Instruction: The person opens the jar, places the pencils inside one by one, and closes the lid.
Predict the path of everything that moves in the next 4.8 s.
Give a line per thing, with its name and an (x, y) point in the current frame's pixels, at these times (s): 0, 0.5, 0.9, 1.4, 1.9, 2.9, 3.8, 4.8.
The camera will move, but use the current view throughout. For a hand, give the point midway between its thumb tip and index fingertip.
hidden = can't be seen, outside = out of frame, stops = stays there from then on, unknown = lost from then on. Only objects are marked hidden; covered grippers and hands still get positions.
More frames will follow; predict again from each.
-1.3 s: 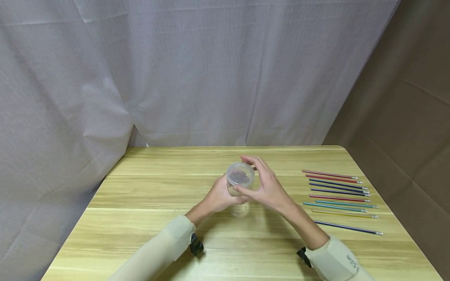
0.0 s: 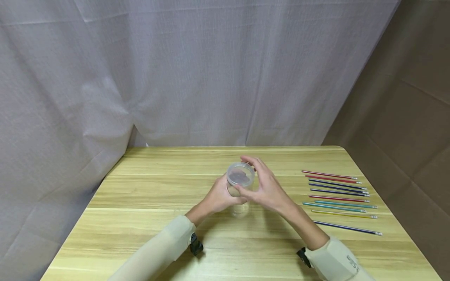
clear round plastic lid: (240, 173) (240, 173) (241, 172) (262, 163) (268, 193) (269, 216) stops
dark blue pencil: (348, 227) (348, 227) (348, 227) (348, 227) (348, 227) (348, 227) (346, 227) (337, 226)
right hand: (245, 172) (244, 171) (246, 171) (266, 163) (272, 190) (283, 198) (320, 217) (312, 214)

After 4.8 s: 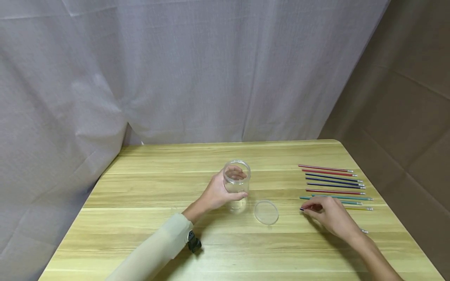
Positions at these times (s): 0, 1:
dark blue pencil: (334, 220) (290, 193)
right hand: (309, 209) (299, 176)

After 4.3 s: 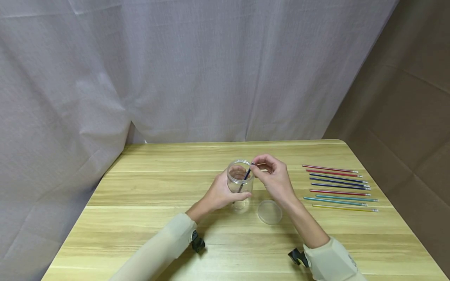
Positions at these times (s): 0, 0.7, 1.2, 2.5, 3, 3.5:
right hand: (258, 164) (259, 164) (258, 163) (267, 163) (303, 173) (323, 196)

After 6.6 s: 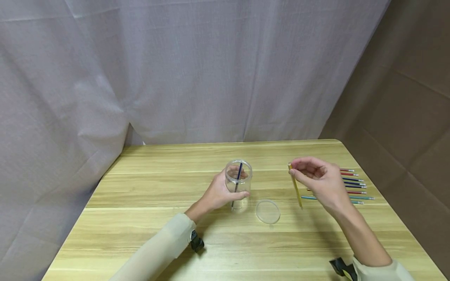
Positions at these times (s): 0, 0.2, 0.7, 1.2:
yellow pencil: (296, 187) (291, 181) (279, 163) (270, 148)
right hand: (297, 169) (296, 161) (295, 139) (289, 121)

